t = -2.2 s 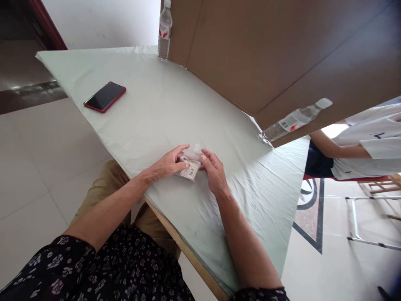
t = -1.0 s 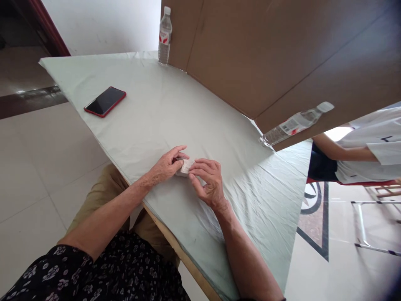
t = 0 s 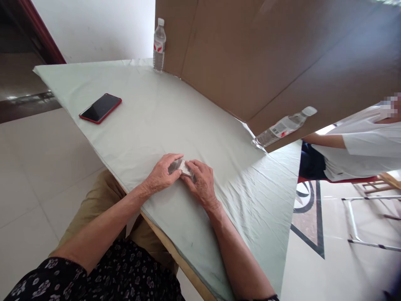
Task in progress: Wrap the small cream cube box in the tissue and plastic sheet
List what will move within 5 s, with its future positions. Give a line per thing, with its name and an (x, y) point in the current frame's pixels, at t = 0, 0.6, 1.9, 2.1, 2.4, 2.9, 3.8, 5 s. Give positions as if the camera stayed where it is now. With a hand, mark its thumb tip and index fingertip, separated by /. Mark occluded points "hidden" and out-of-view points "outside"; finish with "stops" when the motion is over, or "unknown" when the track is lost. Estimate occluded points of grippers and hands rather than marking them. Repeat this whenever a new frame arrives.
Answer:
thin white tissue sheet: (184, 168) (186, 170) (182, 175) (181, 174) (181, 173) (176, 172) (186, 164) (182, 164)
left hand: (179, 170)/(185, 156) (176, 169)/(181, 155) (176, 180)/(181, 150) (176, 180)/(181, 150) (176, 180)/(181, 152) (177, 180)/(183, 152) (182, 177)/(184, 156) (179, 160)/(179, 149)
right hand: (182, 175)/(184, 163) (190, 173)/(195, 160) (181, 182)/(186, 162) (187, 177)/(189, 166) (188, 175)/(189, 168) (186, 172)/(184, 171) (202, 141)/(200, 143) (197, 158)/(196, 164)

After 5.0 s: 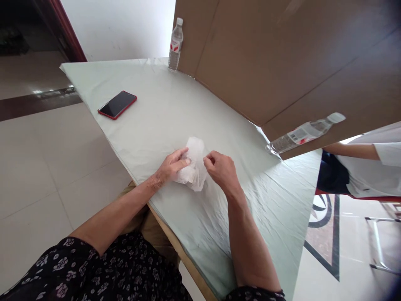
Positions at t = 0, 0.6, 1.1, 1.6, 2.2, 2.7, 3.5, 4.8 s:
small cream box: hidden (192, 172) (192, 172) (192, 172) (196, 173) (247, 186) (247, 186) (194, 169)
left hand: (190, 160)/(190, 149) (174, 155)/(174, 157) (171, 153)/(175, 148) (185, 165)/(181, 170) (175, 190)/(177, 175) (175, 191)/(178, 176) (182, 184)/(186, 167) (179, 186)/(184, 159)
right hand: (207, 160)/(206, 165) (219, 162)/(218, 167) (220, 160)/(219, 159) (202, 199)/(196, 197) (196, 177)/(197, 165) (241, 189)/(255, 177) (193, 190)/(199, 173) (192, 176)/(195, 160)

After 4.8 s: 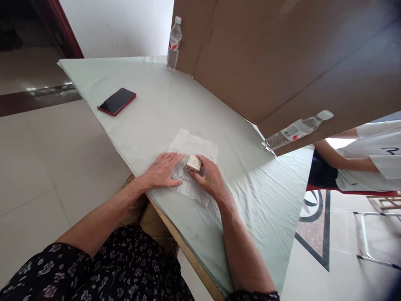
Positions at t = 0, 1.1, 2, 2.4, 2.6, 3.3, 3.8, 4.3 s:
thin white tissue sheet: (192, 161) (192, 161) (198, 154) (199, 154) (201, 155) (202, 154) (198, 154) (197, 155)
left hand: (180, 181)/(184, 155) (169, 189)/(180, 176) (186, 164)/(188, 161) (194, 160)/(190, 162) (195, 160)/(190, 163) (192, 162)/(189, 162) (177, 155)/(172, 147) (177, 158)/(169, 160)
right hand: (192, 171)/(195, 156) (191, 171)/(195, 157) (203, 167)/(204, 170) (201, 165)/(204, 168) (203, 164)/(205, 169) (196, 170)/(192, 168) (189, 171)/(186, 164) (188, 170)/(186, 162)

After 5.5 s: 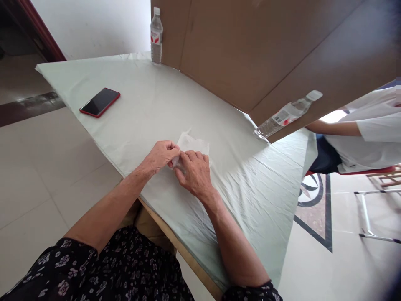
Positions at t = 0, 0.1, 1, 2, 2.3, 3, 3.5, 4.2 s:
thin white tissue sheet: (191, 147) (192, 148) (194, 153) (187, 146) (187, 150) (188, 147) (191, 146) (187, 162)
left hand: (178, 155)/(179, 153) (177, 155)/(180, 154) (182, 162)/(186, 163) (184, 160)/(184, 153) (182, 161)/(185, 157) (181, 162)/(190, 158) (181, 162)/(189, 157) (182, 161)/(181, 157)
right hand: (177, 168)/(178, 158) (179, 168)/(180, 157) (196, 161)/(209, 149) (189, 165)/(191, 144) (198, 151)/(202, 141) (187, 144)/(191, 147) (187, 144)/(187, 141) (186, 162)/(184, 162)

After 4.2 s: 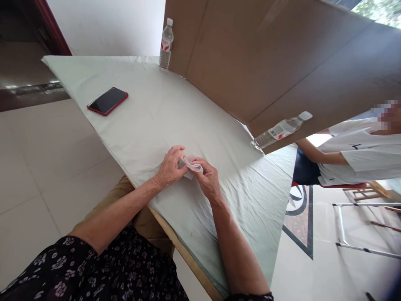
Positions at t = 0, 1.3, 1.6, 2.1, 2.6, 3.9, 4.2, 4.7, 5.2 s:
thin white tissue sheet: (192, 166) (188, 173) (189, 170) (189, 169) (190, 168) (190, 170) (190, 168) (189, 171) (186, 173)
left hand: (186, 165)/(185, 161) (186, 164)/(179, 168) (187, 173)/(192, 165) (185, 177)/(190, 158) (186, 176)/(191, 155) (190, 170)/(190, 154) (190, 170)/(190, 154) (190, 166)/(192, 164) (191, 163)/(191, 166)
right hand: (191, 167)/(188, 166) (195, 170)/(189, 166) (193, 171)/(195, 159) (190, 173)/(190, 163) (192, 173)/(192, 165) (194, 169)/(198, 159) (199, 161)/(198, 156) (196, 162)/(198, 154) (192, 176)/(189, 171)

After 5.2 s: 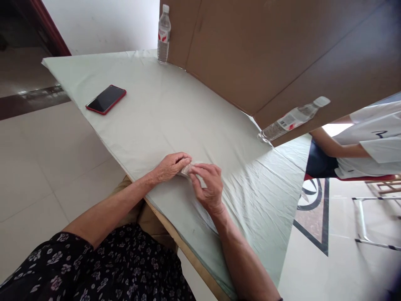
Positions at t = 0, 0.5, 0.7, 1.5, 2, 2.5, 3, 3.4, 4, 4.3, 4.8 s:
small cream box: (187, 171) (189, 166) (192, 166) (192, 165) (192, 166) (190, 170) (183, 170) (182, 169) (185, 169) (188, 169) hidden
thin white tissue sheet: (187, 170) (189, 167) (191, 166) (192, 166) (192, 167) (190, 170) (182, 170) (182, 171) (185, 168) (189, 163) (196, 164)
left hand: (191, 159)/(192, 163) (185, 151)/(189, 154) (182, 151)/(183, 147) (186, 164)/(186, 150) (185, 166)/(188, 151) (185, 173)/(188, 151) (182, 167)/(183, 148) (176, 160)/(180, 146) (181, 171)/(186, 150) (184, 175)/(187, 147) (189, 179)/(191, 163)
right hand: (193, 173)/(189, 168) (185, 175)/(197, 152) (189, 174)/(201, 153) (192, 174)/(203, 154) (196, 174)/(204, 155) (184, 177)/(195, 154) (178, 178)/(187, 156) (191, 169)/(190, 162) (191, 159)/(186, 161) (202, 144)/(200, 146) (217, 137)/(214, 142)

